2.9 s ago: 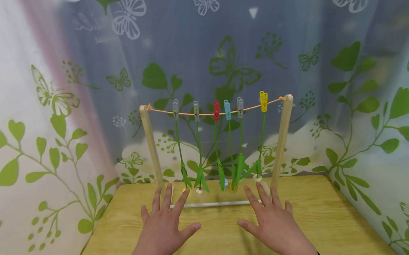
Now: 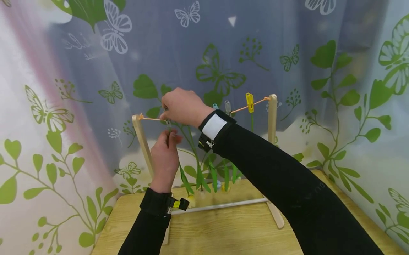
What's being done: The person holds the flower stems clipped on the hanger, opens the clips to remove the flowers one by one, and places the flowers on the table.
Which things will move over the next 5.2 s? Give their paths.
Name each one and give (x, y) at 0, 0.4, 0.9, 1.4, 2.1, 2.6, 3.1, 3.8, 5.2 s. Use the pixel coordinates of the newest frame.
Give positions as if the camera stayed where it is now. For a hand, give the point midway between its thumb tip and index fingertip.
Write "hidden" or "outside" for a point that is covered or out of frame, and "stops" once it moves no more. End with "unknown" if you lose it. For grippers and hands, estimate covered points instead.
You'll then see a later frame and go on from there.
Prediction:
yellow tulip: (180, 169) (180, 169) (180, 176) (181, 179) (182, 182) (185, 186) (194, 178) (208, 176) (218, 192)
left hand: (177, 132) (178, 133) (180, 139) (181, 143) (181, 147) (181, 150) (179, 151) (180, 162) (189, 195)
right hand: (167, 120) (166, 119) (166, 119) (168, 121) (163, 116) (191, 162) (203, 188) (224, 181) (237, 190)

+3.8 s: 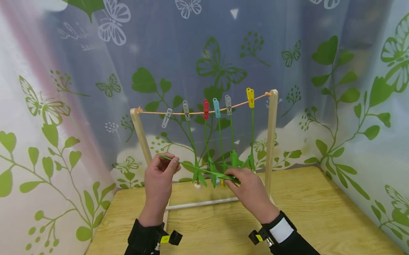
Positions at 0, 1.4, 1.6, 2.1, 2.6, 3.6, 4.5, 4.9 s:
yellow tulip: (208, 172) (217, 188) (217, 190) (218, 197) (220, 204) (221, 215) (222, 221) (224, 224)
left hand: (179, 158) (188, 190) (188, 192) (189, 199) (192, 206) (195, 216) (196, 224) (196, 226)
right hand: (223, 176) (236, 186) (235, 188) (234, 193) (236, 200) (236, 211) (237, 218) (237, 220)

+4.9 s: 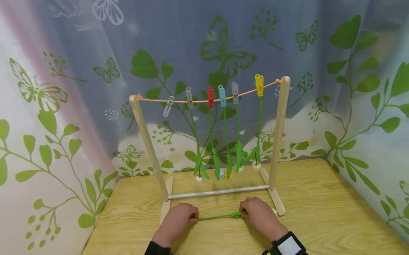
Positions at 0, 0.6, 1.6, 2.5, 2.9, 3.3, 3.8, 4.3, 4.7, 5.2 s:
gray clothespin: (190, 98) (190, 98) (190, 98) (190, 98) (190, 98) (190, 98) (190, 98) (190, 98) (190, 107) (190, 109)
left hand: (198, 217) (198, 217) (199, 211) (199, 199) (200, 195) (199, 190) (196, 168) (196, 145) (196, 131) (196, 120)
right hand: (240, 212) (240, 213) (237, 207) (238, 175) (237, 155) (232, 131) (211, 104) (193, 96) (190, 99) (191, 101)

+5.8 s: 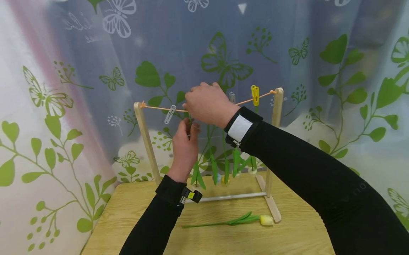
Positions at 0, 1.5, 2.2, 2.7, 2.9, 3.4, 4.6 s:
white tulip: (197, 160) (197, 165) (197, 170) (200, 169) (198, 170) (200, 173) (210, 173)
gray clothespin: (190, 117) (191, 117) (190, 115) (190, 108) (191, 113) stops
left hand: (195, 121) (198, 126) (198, 129) (197, 131) (196, 131) (196, 132) (188, 143)
right hand: (192, 110) (190, 111) (191, 110) (185, 102) (188, 105) (202, 150) (217, 178)

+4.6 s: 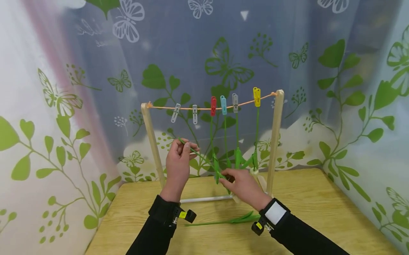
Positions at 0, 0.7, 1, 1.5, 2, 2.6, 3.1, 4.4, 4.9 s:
white tulip: (214, 169) (231, 178) (231, 183) (230, 189) (229, 194) (232, 206) (232, 217) (230, 229) (231, 229)
left hand: (192, 143) (198, 175) (199, 183) (198, 189) (198, 195) (201, 207) (202, 218) (200, 228) (200, 228)
right hand: (219, 177) (238, 180) (239, 184) (238, 190) (238, 194) (240, 205) (241, 215) (240, 228) (238, 223)

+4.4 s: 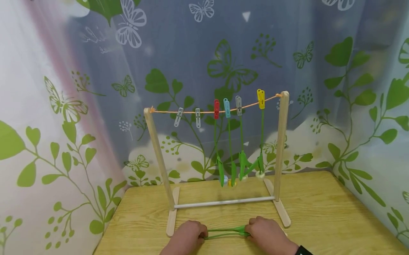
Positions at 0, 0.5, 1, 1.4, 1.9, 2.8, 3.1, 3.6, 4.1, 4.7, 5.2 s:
left hand: (205, 233) (205, 233) (207, 229) (210, 218) (211, 182) (210, 147) (213, 139) (215, 134) (218, 129) stops
right hand: (246, 233) (244, 229) (243, 193) (237, 168) (227, 147) (224, 115) (222, 109) (219, 105) (215, 109) stops

